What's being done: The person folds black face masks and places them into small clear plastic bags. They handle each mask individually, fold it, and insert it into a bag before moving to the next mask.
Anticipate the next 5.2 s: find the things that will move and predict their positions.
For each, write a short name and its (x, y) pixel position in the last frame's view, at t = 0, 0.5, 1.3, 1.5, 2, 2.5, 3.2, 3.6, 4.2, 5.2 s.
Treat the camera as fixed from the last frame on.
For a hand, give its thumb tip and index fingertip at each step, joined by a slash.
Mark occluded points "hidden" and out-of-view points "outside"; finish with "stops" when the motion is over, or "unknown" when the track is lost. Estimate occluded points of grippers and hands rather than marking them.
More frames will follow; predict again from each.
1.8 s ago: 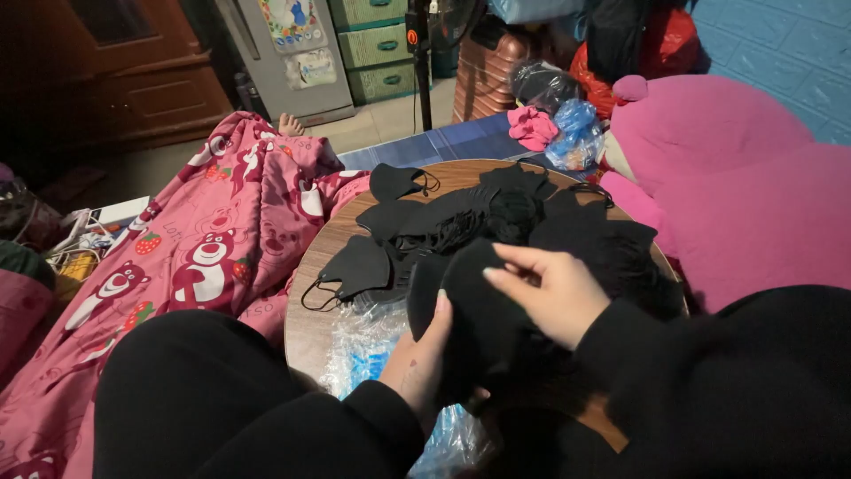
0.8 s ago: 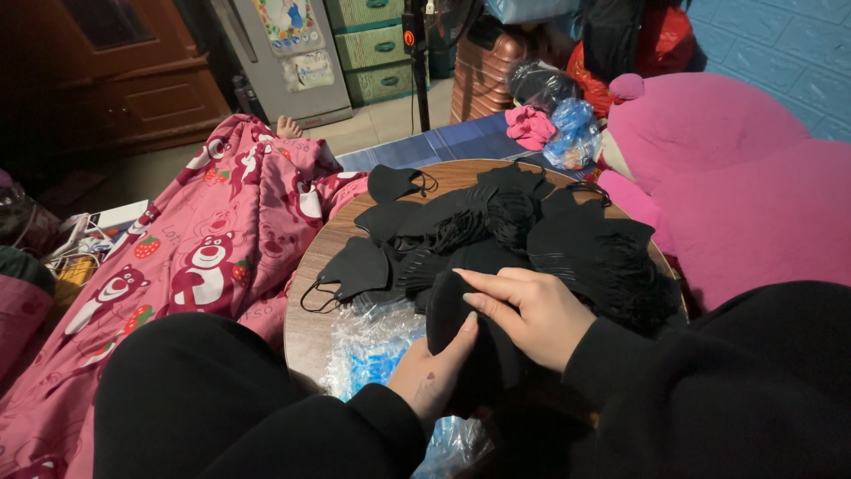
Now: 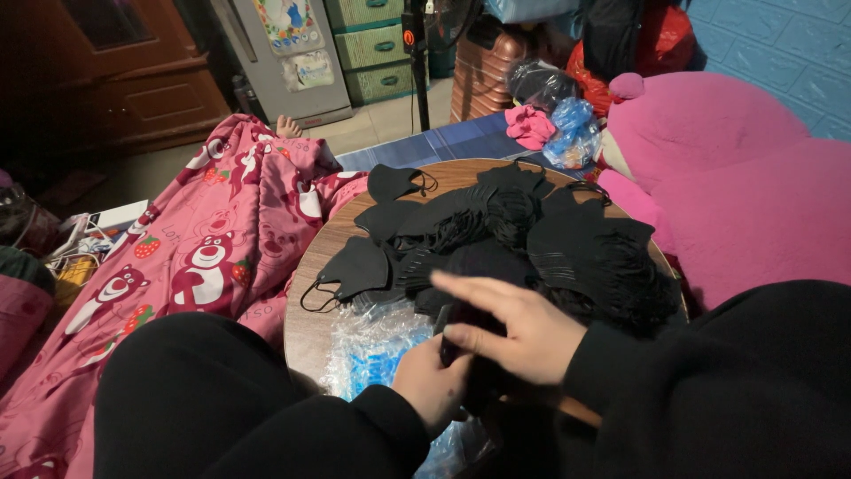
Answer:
stack of black face masks: (468, 354) (466, 355) (418, 303) (413, 304) (416, 307) (420, 308) (423, 311) (425, 312) (425, 313) (432, 319)
left hand: (470, 346)/(476, 365) (468, 341)/(475, 369) (394, 290)/(418, 317) (387, 287)/(416, 308) (392, 288)/(423, 307) (399, 290)/(427, 314) (404, 292)/(429, 314) (404, 291)/(429, 315) (407, 294)/(434, 319) (416, 296)/(441, 330)
right hand: (455, 335)/(437, 280) (455, 345)/(435, 284) (484, 323)/(488, 300) (489, 331)/(484, 281) (498, 331)/(495, 271) (500, 329)/(499, 269) (510, 315)/(506, 306) (502, 318)/(502, 315) (502, 312)/(497, 297) (505, 310)/(510, 276)

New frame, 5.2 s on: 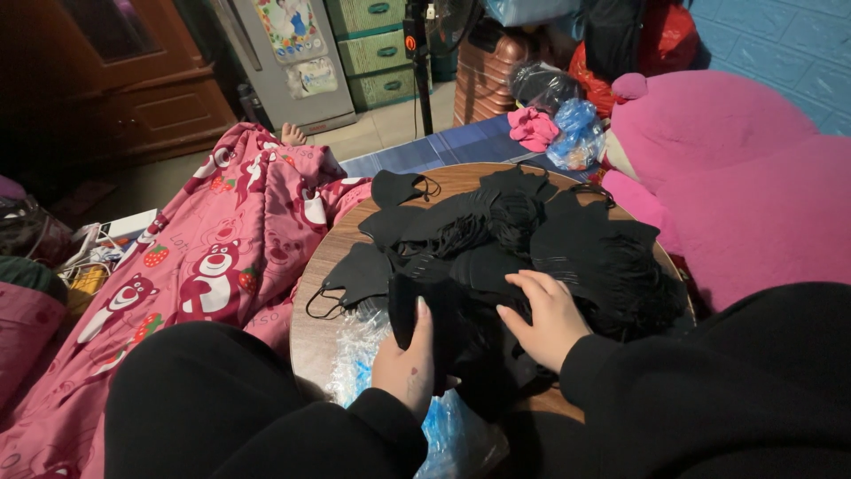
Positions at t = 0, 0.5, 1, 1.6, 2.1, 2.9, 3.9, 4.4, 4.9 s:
stack of black face masks: (433, 323) (438, 325) (442, 327) (446, 328) stops
left hand: (417, 301)/(443, 334) (424, 303)/(450, 338) (432, 307)/(453, 339) (436, 308)/(456, 340) stops

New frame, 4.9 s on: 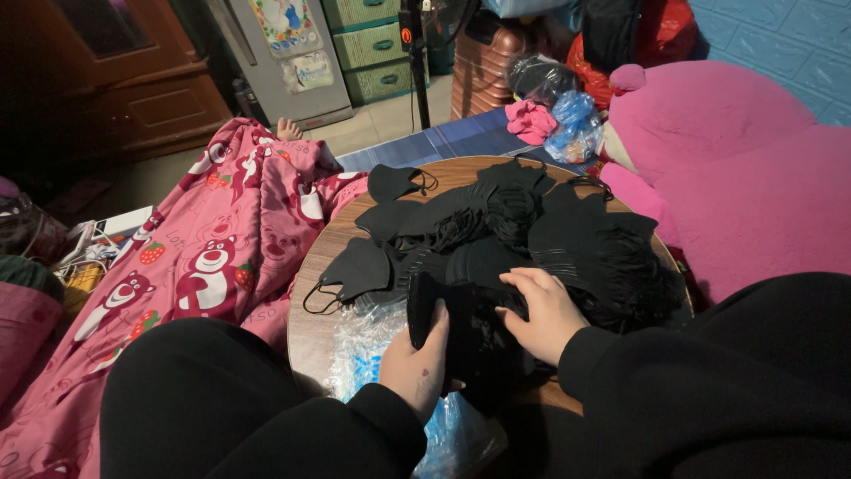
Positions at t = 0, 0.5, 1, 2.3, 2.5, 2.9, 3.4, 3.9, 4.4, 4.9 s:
left hand: (440, 304)/(458, 334) (441, 305)/(459, 333) (442, 307)/(460, 334) (445, 307)/(461, 333) (445, 307)/(463, 337) (446, 306)/(464, 338) (450, 309)/(465, 344) (454, 312)/(467, 349) (458, 315)/(471, 352) (459, 316)/(469, 355)

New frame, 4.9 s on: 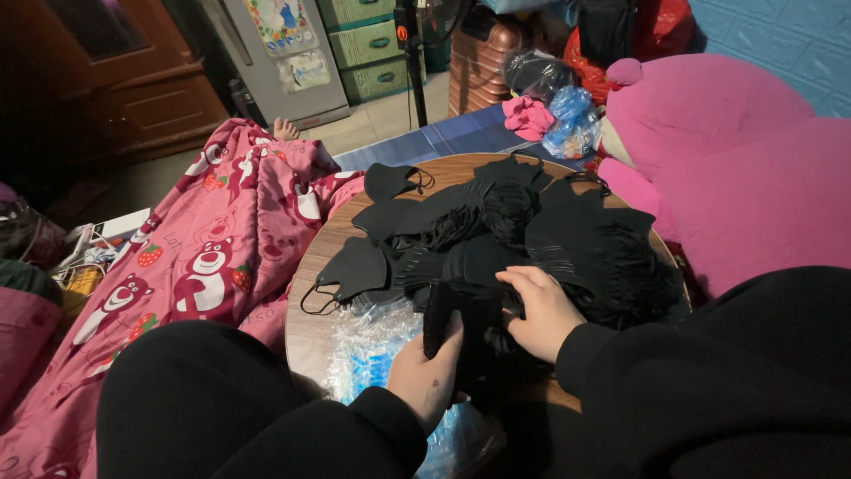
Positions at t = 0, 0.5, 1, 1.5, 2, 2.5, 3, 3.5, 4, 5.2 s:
left hand: (456, 316)/(467, 354) (456, 315)/(468, 354) (457, 317)/(468, 356) (458, 318)/(469, 356) (461, 319)/(470, 359) (464, 320)/(470, 363) (466, 322)/(474, 358) (466, 322)/(474, 360) (467, 321)/(475, 360) (472, 334)/(478, 366)
right hand: (515, 319)/(501, 278) (514, 319)/(500, 279) (525, 325)/(500, 279) (526, 325)/(500, 279) (529, 326)/(500, 279) (526, 327)/(499, 279) (528, 328)/(500, 278) (529, 329)/(500, 279) (531, 329)/(500, 279) (522, 324)/(500, 280)

